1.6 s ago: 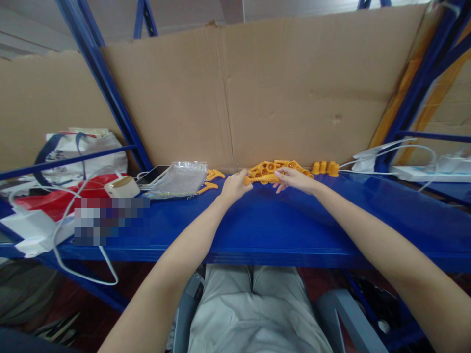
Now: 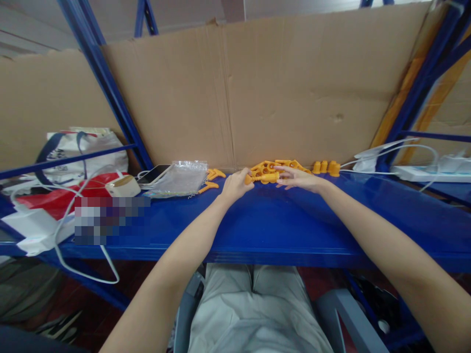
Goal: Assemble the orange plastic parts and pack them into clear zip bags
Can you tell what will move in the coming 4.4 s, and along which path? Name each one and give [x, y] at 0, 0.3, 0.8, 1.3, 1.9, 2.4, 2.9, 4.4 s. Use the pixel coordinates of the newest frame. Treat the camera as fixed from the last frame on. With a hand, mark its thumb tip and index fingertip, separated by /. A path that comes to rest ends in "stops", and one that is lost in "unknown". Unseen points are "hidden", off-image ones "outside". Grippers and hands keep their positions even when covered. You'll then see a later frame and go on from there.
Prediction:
orange corkscrew with sleeve: [266, 177] [266, 177] [266, 177] [268, 170] [303, 157] [302, 167] stops
orange T-shaped corkscrew handle: [210, 185] [210, 185] [210, 185] [210, 185] [208, 186] [231, 187] [235, 191] [244, 183]
orange plastic corkscrew sleeve: [317, 168] [317, 168] [317, 168] [317, 168] [317, 168] [317, 168] [317, 168] [318, 178]
left hand: [249, 183]/[249, 175] [249, 183]/[249, 175] [249, 183]/[250, 175] [251, 179]/[249, 163] [219, 188]/[220, 181] [227, 186]/[231, 180] [230, 186]/[236, 181] [240, 190]/[242, 181]
right hand: [275, 181]/[269, 168] [273, 182]/[269, 173] [271, 178]/[271, 179] [275, 170]/[276, 169] [304, 164]/[301, 154] [298, 170]/[298, 154] [320, 168]/[316, 161] [313, 185]/[315, 179]

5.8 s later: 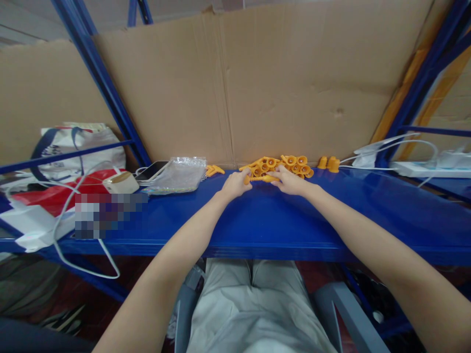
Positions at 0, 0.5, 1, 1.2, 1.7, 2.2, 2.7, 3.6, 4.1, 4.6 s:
orange T-shaped corkscrew handle: [252, 178] [250, 177] [251, 177] [251, 177] [251, 177] [251, 178] [255, 172] [309, 163] hidden hidden
orange plastic corkscrew sleeve: [270, 178] [270, 174] [270, 175] [269, 177] [270, 177] [268, 177] [275, 167] [318, 165] [318, 169] [318, 174]
orange T-shaped corkscrew handle: [214, 171] [214, 171] [214, 171] [214, 171] [214, 171] [214, 171] [214, 171] [221, 172] [240, 181] [240, 184]
left hand: [248, 185]/[250, 176] [247, 182]/[248, 174] [248, 182]/[250, 175] [247, 182]/[250, 176] [247, 182]/[250, 175] [247, 182]/[250, 176] [249, 176]/[246, 158] [219, 181]/[222, 179] [246, 183]/[244, 188] [231, 186]/[240, 178]
right hand: [271, 180]/[264, 173] [272, 175]/[268, 167] [270, 177]/[271, 174] [270, 172]/[274, 182] [270, 174]/[273, 182] [269, 176]/[270, 177] [277, 162]/[279, 164] [312, 168]/[314, 162] unknown

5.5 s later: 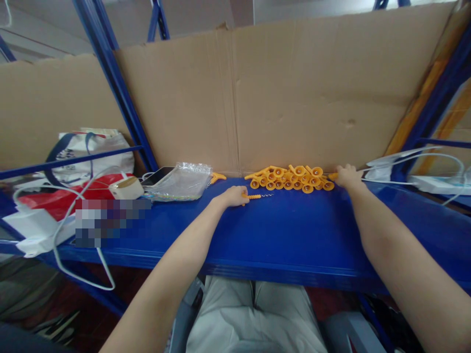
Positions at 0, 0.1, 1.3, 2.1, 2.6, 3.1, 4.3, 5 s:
orange T-shaped corkscrew handle: [252, 197] [252, 197] [253, 197] [252, 192] [254, 192] [259, 193] [256, 189] [255, 188]
orange plastic corkscrew sleeve: [333, 176] [334, 177] [345, 183] [294, 184] [285, 191] [280, 192] [276, 190] [275, 188]
left hand: [245, 200]/[247, 198] [244, 200]/[247, 198] [246, 200]/[247, 198] [246, 199]/[248, 190] [248, 199]/[249, 190] [251, 197]/[253, 190] [251, 195]/[254, 187] [250, 194]/[253, 186]
right hand: [336, 174]/[336, 171] [337, 173]/[336, 171] [333, 187]/[343, 181] [295, 185]/[287, 180] [285, 192]/[278, 188] [280, 192]/[272, 187] [277, 192]/[279, 184] [275, 190]/[276, 184]

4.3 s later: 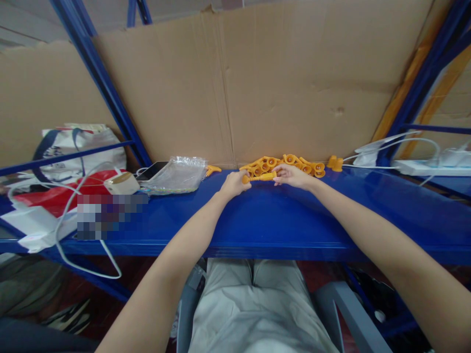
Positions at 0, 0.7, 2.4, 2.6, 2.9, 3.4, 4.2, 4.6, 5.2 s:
right hand: [271, 181]/[272, 173] [269, 178]/[269, 173] [271, 162]/[272, 175] [269, 163]/[270, 179] [269, 163]/[276, 176] [269, 166]/[273, 178] [272, 168]/[275, 176] [267, 174]/[271, 177] [272, 176]/[274, 176]

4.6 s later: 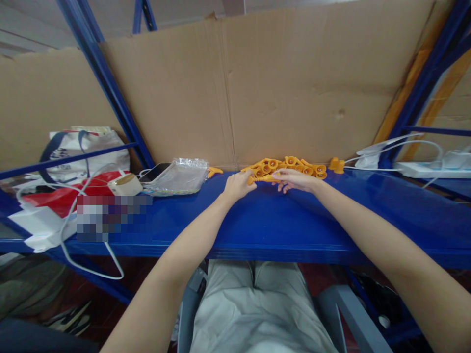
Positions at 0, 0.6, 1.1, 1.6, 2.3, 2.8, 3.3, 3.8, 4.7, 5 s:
orange T-shaped corkscrew handle: [255, 179] [255, 179] [308, 141] [305, 163] hidden hidden hidden hidden hidden hidden
orange plastic corkscrew sleeve: [272, 178] [271, 178] [321, 150] [315, 169] hidden hidden hidden hidden hidden hidden
orange T-shaped corkscrew handle: [216, 171] [216, 171] [216, 171] [216, 171] [230, 173] [237, 177] [239, 184] [235, 190] [245, 179] [246, 179]
orange plastic corkscrew sleeve: [337, 166] [337, 166] [337, 166] [337, 166] [339, 164] [337, 165] [340, 165] [343, 166] [277, 176] [273, 179]
orange T-shaped corkscrew handle: hidden hidden hidden hidden [216, 171] [223, 174] hidden hidden [217, 183] [217, 183]
left hand: [252, 183]/[251, 176] [252, 183]/[252, 173] [218, 180]/[212, 171] [218, 181]/[213, 175] [223, 180]/[226, 183] [234, 182]/[233, 187] [238, 188]/[233, 187] [233, 188]/[235, 182] [238, 184]/[244, 180] [239, 184]/[244, 179]
right hand: [269, 176]/[272, 179] [273, 178]/[275, 178] [314, 154]/[319, 146] [311, 173]/[310, 158] [342, 166]/[341, 162] [335, 168]/[339, 157] unknown

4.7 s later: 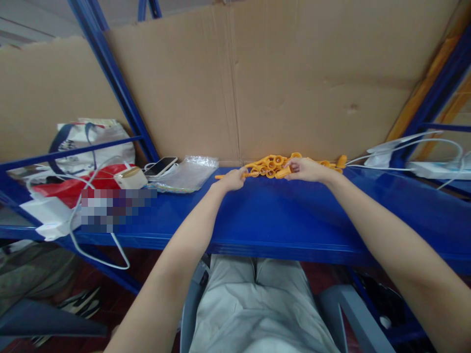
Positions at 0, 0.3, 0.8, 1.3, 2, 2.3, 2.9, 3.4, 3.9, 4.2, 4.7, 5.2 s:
orange T-shaped corkscrew handle: [249, 175] [250, 175] [254, 177] [255, 177] [258, 177] [257, 176] [258, 177] [258, 177] [258, 178] [257, 176] [257, 176] [269, 143]
orange plastic corkscrew sleeve: [283, 173] [279, 175] [278, 177] [280, 175] [276, 176] [275, 175] [276, 176] [274, 178] [273, 177] [273, 176] [272, 175] [292, 148]
left hand: [242, 179]/[248, 176] [243, 180]/[248, 175] [246, 180]/[250, 175] [248, 180]/[252, 176] [252, 182]/[255, 175] [253, 181]/[254, 173] [252, 180]/[254, 173] [251, 181]/[253, 174] [251, 181]/[253, 175] [251, 181]/[253, 175] [250, 181]/[253, 175] [242, 165]/[240, 152]
right hand: [284, 178]/[286, 172] [279, 182]/[279, 176] [277, 183]/[277, 179] [278, 181]/[280, 178] [274, 177]/[277, 178] [276, 169]/[278, 180] [276, 171]/[280, 181] [278, 182]/[278, 176] [277, 176]/[276, 178] [276, 173]/[277, 179] [276, 171]/[277, 176] [292, 148]/[294, 146]

